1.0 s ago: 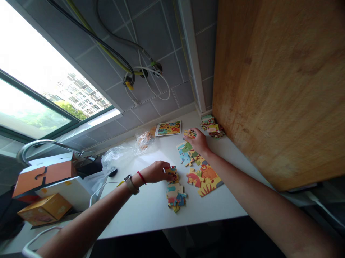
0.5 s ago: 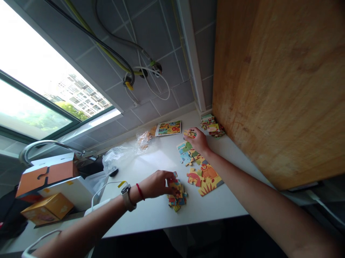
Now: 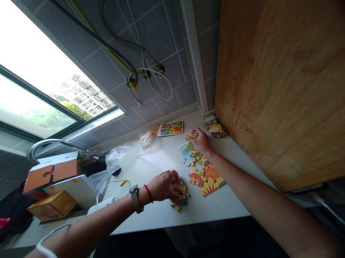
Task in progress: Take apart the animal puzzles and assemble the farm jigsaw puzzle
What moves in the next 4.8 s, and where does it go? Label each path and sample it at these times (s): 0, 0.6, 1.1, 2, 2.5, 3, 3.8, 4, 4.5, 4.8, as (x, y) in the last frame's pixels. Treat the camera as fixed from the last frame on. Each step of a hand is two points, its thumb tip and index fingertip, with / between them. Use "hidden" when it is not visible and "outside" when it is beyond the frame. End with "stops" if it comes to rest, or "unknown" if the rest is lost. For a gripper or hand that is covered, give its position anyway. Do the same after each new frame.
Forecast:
stack of animal puzzle pieces: (177, 190) (179, 192) (178, 194) (174, 179) (175, 187) (178, 193) (174, 164) (176, 162) (177, 163) (174, 156)
small stack of animal puzzle pieces: (192, 134) (192, 134) (192, 134) (191, 134) (191, 134) (192, 134) (188, 136) (185, 141) (184, 143) (179, 148)
left hand: (177, 204)/(178, 182) (181, 206)/(179, 184) (181, 209)/(177, 190) (175, 187)/(170, 175) (178, 200)/(175, 186) (179, 202)/(176, 181) (179, 169)/(172, 162) (181, 167)/(175, 159) (181, 168)/(176, 156) (179, 162)/(170, 149)
right hand: (187, 136)/(190, 132) (187, 136)/(190, 132) (187, 136)/(190, 132) (187, 136)/(189, 133) (186, 136)/(189, 133) (187, 136)/(189, 132) (183, 140)/(184, 131) (182, 147)/(181, 137) (180, 149)/(180, 142) (175, 152)/(175, 146)

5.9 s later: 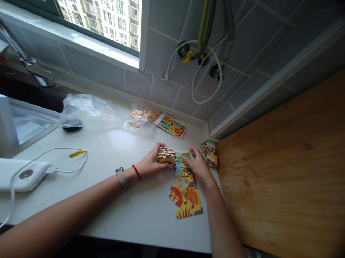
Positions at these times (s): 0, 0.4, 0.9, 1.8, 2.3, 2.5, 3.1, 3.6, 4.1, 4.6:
stack of animal puzzle pieces: (167, 156) (165, 153) (168, 154) (160, 146) (158, 145) (158, 145) (157, 147) (161, 153) (161, 155) (162, 159)
blue and green elephant puzzle section: (182, 164) (182, 164) (182, 164) (177, 161) (179, 163) (178, 162) (177, 156) (169, 151) hidden hidden
left hand: (172, 167)/(167, 150) (170, 166)/(167, 152) (171, 168)/(170, 153) (167, 151)/(167, 143) (164, 144)/(166, 141) (161, 142)/(163, 139) (161, 145)/(164, 142) (168, 155)/(167, 148) (166, 153)/(171, 148) (168, 157)/(175, 153)
right hand: (183, 156)/(189, 146) (181, 157)/(187, 147) (179, 152)/(178, 149) (174, 175)/(176, 149) (179, 175)/(177, 159) (177, 169)/(176, 154) (176, 164)/(176, 152) (170, 145)/(171, 142) (183, 168)/(188, 159) (181, 155)/(183, 152)

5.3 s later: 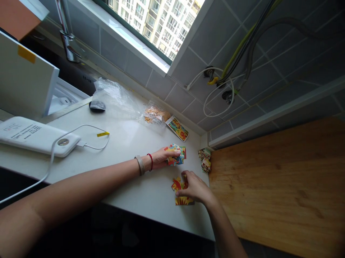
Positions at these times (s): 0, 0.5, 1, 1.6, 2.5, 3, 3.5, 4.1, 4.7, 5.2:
red lion puzzle piece: (177, 186) (187, 163) hidden hidden hidden hidden hidden hidden hidden hidden
yellow and orange puzzle section: (185, 198) (185, 198) (185, 198) (185, 192) (187, 202) (180, 203) (187, 183) (180, 169) (192, 165) (193, 164)
left hand: (182, 152)/(184, 151) (184, 158)/(187, 158) (184, 157)/(186, 156) (184, 158)/(186, 157) (183, 158)/(184, 156) (183, 158)/(184, 157) (183, 155)/(185, 155) (182, 155)/(177, 148) (181, 159)/(175, 147) (179, 155)/(173, 146)
right hand: (177, 194)/(181, 176) (190, 161)/(192, 159) (189, 161)/(189, 159) (181, 190)/(189, 179) (188, 191)/(189, 196) (177, 198)/(182, 196) (188, 170)/(185, 171) (184, 153)/(176, 154) (198, 153)/(191, 155) (194, 156)/(193, 154)

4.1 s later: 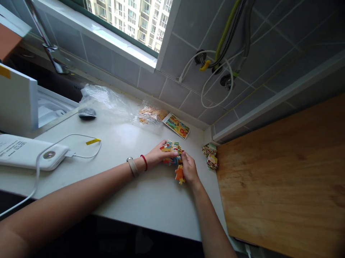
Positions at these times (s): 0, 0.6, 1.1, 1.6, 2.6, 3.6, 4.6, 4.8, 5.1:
stack of animal puzzle pieces: (171, 151) (174, 152) (172, 154) (174, 155) (181, 164) (174, 164) (180, 160) stops
yellow and orange puzzle section: (180, 171) (203, 167) (207, 169) (212, 166) hidden hidden hidden hidden hidden
left hand: (179, 154)/(175, 147) (180, 159)/(174, 146) (178, 155)/(171, 145) (181, 158)/(173, 147) (180, 176)/(180, 147) (169, 173)/(176, 150) (171, 155)/(166, 136) (150, 134)/(146, 127) (115, 111)/(121, 110)
right hand: (183, 152)/(175, 154) (200, 150)/(194, 153) (196, 154)/(196, 151) (196, 152)/(198, 153) (189, 159)/(186, 155) (169, 176)/(176, 151) (173, 168)/(179, 151) stops

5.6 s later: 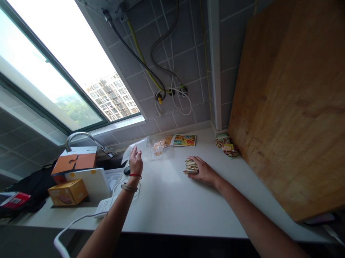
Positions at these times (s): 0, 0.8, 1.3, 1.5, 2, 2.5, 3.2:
stack of animal puzzle pieces: (191, 167) (191, 168) (189, 174) (192, 174) (189, 179) (195, 163) (194, 168)
clear plastic bag: (137, 150) (177, 141) (173, 135) (177, 153) (187, 152) (190, 153) (179, 160)
left hand: (141, 149)/(140, 145) (166, 150)/(163, 147) (161, 142)/(158, 145) (168, 151)/(163, 152) (180, 170)/(182, 159) (179, 162)/(181, 161) (190, 165)/(192, 164)
right hand: (190, 176)/(186, 159) (187, 178)/(185, 159) (190, 184)/(182, 163) (192, 181)/(183, 160) (191, 186)/(185, 160) (195, 159)/(189, 153) (188, 167)/(185, 156)

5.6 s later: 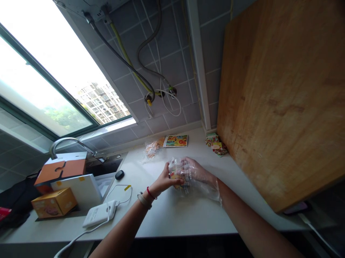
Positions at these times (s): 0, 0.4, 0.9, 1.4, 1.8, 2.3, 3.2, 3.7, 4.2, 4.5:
stack of animal puzzle pieces: (178, 176) (155, 165) (132, 151) (140, 152) (135, 152) stops
clear plastic bag: (191, 179) (157, 162) (136, 147) (145, 148) (141, 151) stops
left hand: (184, 181)/(178, 163) (155, 159)/(157, 158) (134, 147)/(133, 147) (139, 146)/(134, 147) (149, 143)/(141, 137) (176, 171)/(176, 157) (186, 197)/(191, 175) (184, 190)/(185, 169) (183, 184)/(189, 183) (185, 185)/(190, 184)
right hand: (178, 174)/(179, 164) (182, 157)/(182, 157) (181, 162)/(180, 163) (178, 163)/(179, 162) (178, 162)/(180, 162) (178, 163)/(179, 161) (168, 183)/(176, 184) (175, 169)/(179, 174) (205, 148)/(207, 137) (208, 144)/(208, 138)

